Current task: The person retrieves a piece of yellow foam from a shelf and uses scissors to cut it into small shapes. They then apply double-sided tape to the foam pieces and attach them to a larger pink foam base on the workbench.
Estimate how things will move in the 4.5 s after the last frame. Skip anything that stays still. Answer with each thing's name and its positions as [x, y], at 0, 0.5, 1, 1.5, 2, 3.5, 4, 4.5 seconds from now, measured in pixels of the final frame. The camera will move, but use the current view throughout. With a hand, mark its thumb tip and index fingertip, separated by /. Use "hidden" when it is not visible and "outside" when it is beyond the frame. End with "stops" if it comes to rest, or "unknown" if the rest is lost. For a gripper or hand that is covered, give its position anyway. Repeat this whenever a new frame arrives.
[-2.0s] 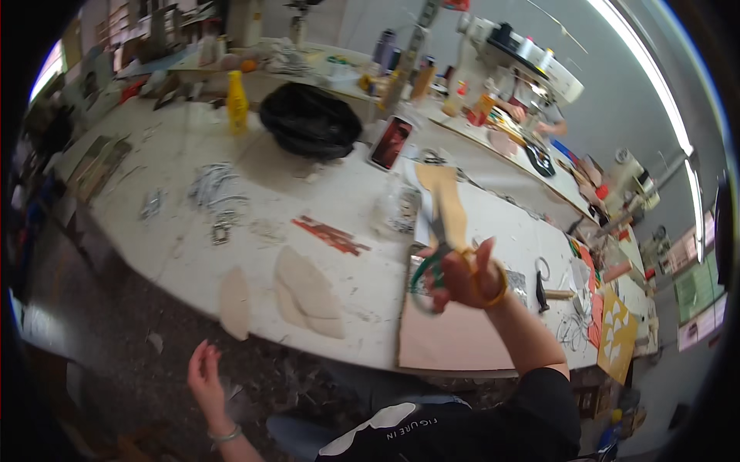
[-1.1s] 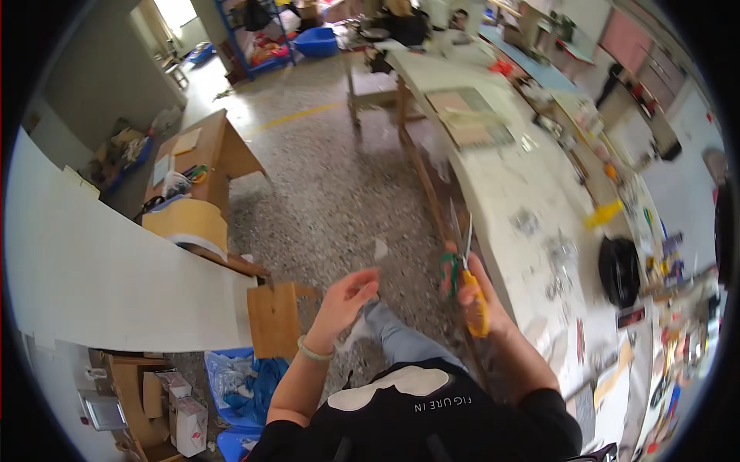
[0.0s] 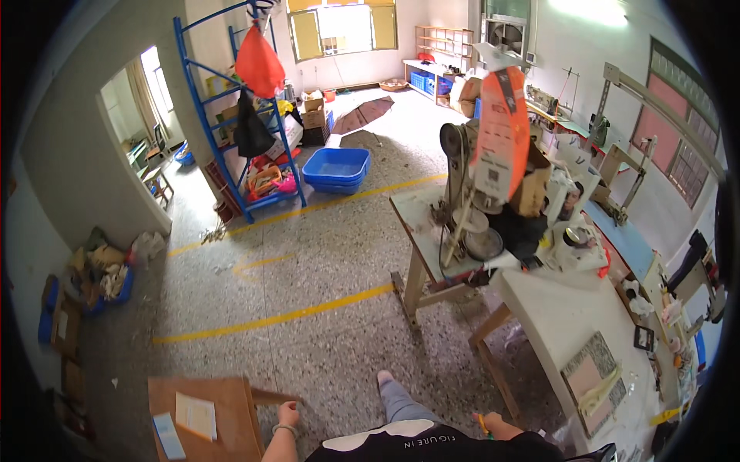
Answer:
scissors with green and yellow handles: [482, 424] [342, 228] [404, 171] [403, 114] [443, 153] [438, 93] [393, 83] [353, 77]
left hand: [301, 411]/[298, 404] [289, 328]/[287, 331] [331, 177]/[329, 179] [322, 198]/[319, 201] [386, 115]/[386, 117] [401, 44]/[401, 43] [374, 45]/[373, 43] [339, 67]/[338, 69]
right hand: [470, 414]/[485, 424] [335, 224]/[339, 227] [406, 164]/[404, 170] [407, 109]/[401, 116] [446, 146]/[444, 157] [434, 93]/[438, 96] [395, 83]/[396, 85] [351, 76]/[353, 79]

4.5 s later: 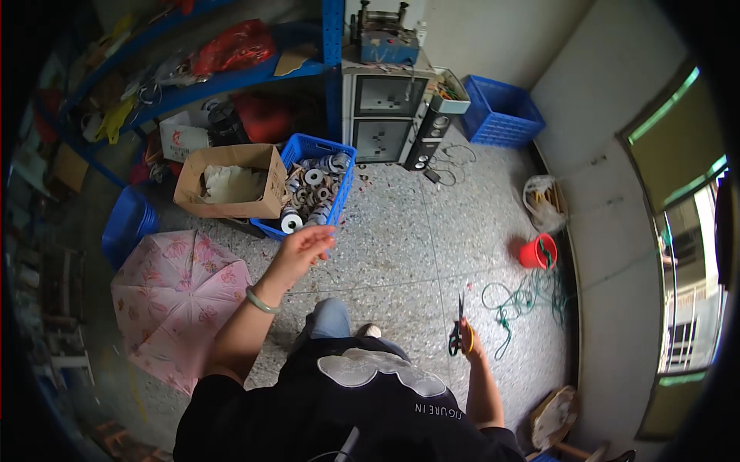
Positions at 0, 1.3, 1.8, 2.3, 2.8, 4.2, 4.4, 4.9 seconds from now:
scissors with green and yellow handles: [460, 327] [298, 78] [293, 73] [281, 64] [262, 70] outside outside outside
small yellow foam piece: hidden hidden [264, 88] [264, 83] [243, 82] outside outside outside
left hand: [328, 243]/[333, 232] [270, 89]/[264, 95] [267, 86]/[261, 91] [264, 83]/[260, 86] [243, 83]/[235, 87] outside outside outside
right hand: [464, 318]/[454, 325] [284, 71]/[290, 88] [278, 68]/[285, 83] [271, 56]/[272, 71] [259, 70]/[248, 78] outside outside outside

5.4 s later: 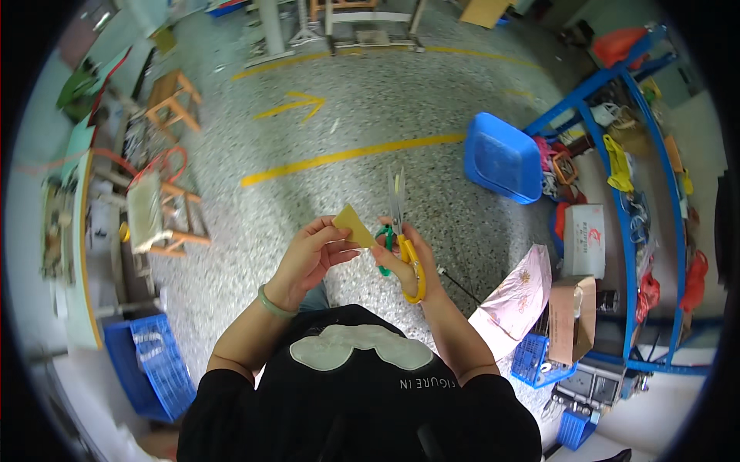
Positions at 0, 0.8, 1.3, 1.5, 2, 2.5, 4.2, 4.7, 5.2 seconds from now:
scissors with green and yellow handles: [401, 240] [481, 52] [493, 16] [495, 8] outside outside outside outside outside
small yellow foam piece: [353, 228] [435, 26] outside outside outside outside outside outside outside
left hand: [342, 228]/[345, 219] [425, 20]/[427, 23] outside outside outside outside outside outside outside
right hand: [375, 250]/[385, 220] [473, 52]/[480, 63] [486, 73]/[491, 86] [494, 82]/[492, 91] outside outside outside outside outside

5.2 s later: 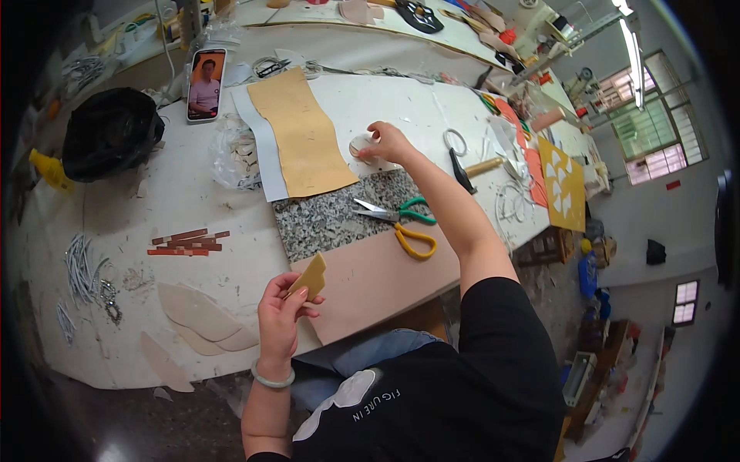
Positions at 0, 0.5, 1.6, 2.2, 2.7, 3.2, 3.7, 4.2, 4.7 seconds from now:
scissors with green and yellow handles: [400, 221] [400, 221] [394, 222] [450, 282] [455, 280] [458, 284] [461, 279] [457, 284] [451, 264]
small yellow foam piece: [310, 280] [355, 274] [366, 291] [391, 265] [411, 263] [416, 268] [405, 271] [411, 278] [401, 289]
white rounded patch: [362, 147] [388, 131] [379, 277] stops
left hand: [301, 289]/[299, 276] [355, 286]/[344, 275] [365, 305]/[354, 294] [398, 279]/[394, 274] [419, 275]/[414, 275] [423, 279]/[419, 280] [406, 284]/[403, 280] [406, 290]/[405, 286] [395, 291]/[392, 287]
right hand: [363, 151]/[370, 133] [382, 137]/[379, 132] [417, 233]/[399, 197] [461, 290]/[435, 279] [462, 298]/[443, 275] [464, 292]/[445, 284] [470, 285]/[450, 281] [464, 296]/[447, 282] [454, 279]/[440, 259]

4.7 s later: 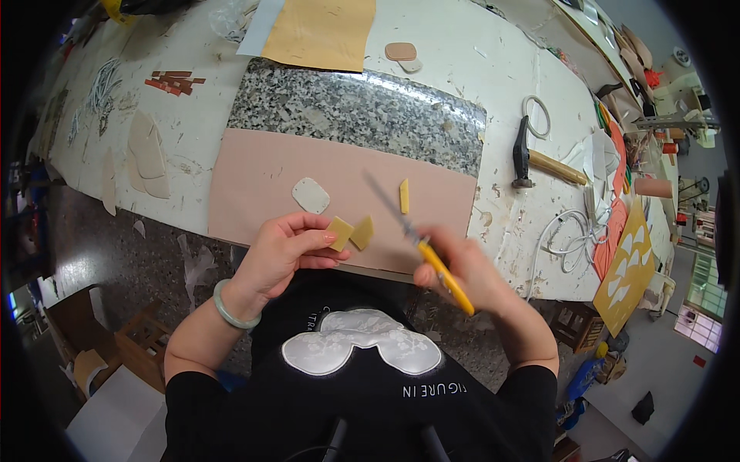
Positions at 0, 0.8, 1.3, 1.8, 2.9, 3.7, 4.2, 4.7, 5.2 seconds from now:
scissors with green and yellow handles: [425, 248] [441, 143] [441, 143] [441, 143] [454, 295] [440, 310] [433, 316] [462, 164] [460, 166]
small yellow foam piece: [339, 233] [322, 189] [312, 192] [313, 189] [409, 239] [392, 261] [381, 273] [309, 204] [310, 196]
left hand: [326, 230]/[331, 224] [282, 197]/[280, 181] [297, 193]/[293, 179] [306, 194]/[310, 177] [404, 245]/[406, 230] [394, 260]/[384, 214] [380, 271]/[369, 224] [300, 202]/[304, 179] [299, 191]/[292, 170]
right hand: [411, 271]/[420, 234] [332, 199]/[330, 190] [320, 196]/[331, 190] [375, 178]/[379, 157] [441, 336]/[444, 271] [429, 344]/[432, 288] [423, 346]/[427, 298] [458, 191]/[478, 151] [378, 212]/[384, 196]

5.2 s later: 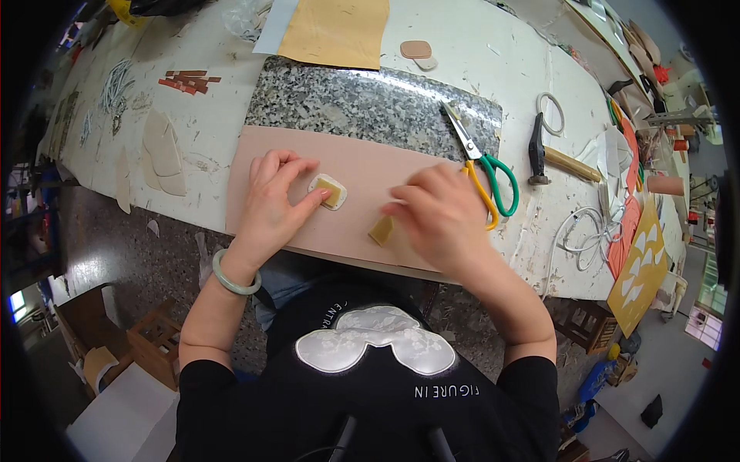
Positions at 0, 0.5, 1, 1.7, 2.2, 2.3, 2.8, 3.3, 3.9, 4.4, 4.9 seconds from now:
small yellow foam piece: [328, 193] [326, 186] [365, 175] [326, 148] [347, 133] [354, 140] hidden hidden hidden hidden hidden
white rounded patch: [328, 192] [327, 183] [367, 175] [323, 145] [344, 130] [352, 135] [371, 166] [372, 168] [370, 164] [384, 180] [373, 191]
beige rounded patch: [425, 64] [425, 64] [425, 64] [419, 62] [406, 86] [390, 135] [377, 166] [375, 168] [370, 158] [380, 172] [366, 181]
left hand: [317, 189]/[310, 167] [323, 192]/[325, 169] [348, 189]/[358, 154] [315, 151]/[317, 130] [331, 137]/[337, 118] [340, 142]/[346, 122] [365, 172]/[375, 139] [357, 179]/[371, 138] [363, 174]/[367, 128] [357, 193]/[354, 130] [354, 200]/[349, 136]
right hand: [397, 208]/[403, 192] [341, 198]/[346, 174] [379, 189]/[382, 155] [418, 53]/[417, 40] [417, 78]/[414, 73] [405, 125]/[399, 112] [395, 162]/[400, 150] [397, 162]/[402, 151] [392, 165]/[401, 150] [395, 191]/[399, 162] [393, 198]/[398, 185]

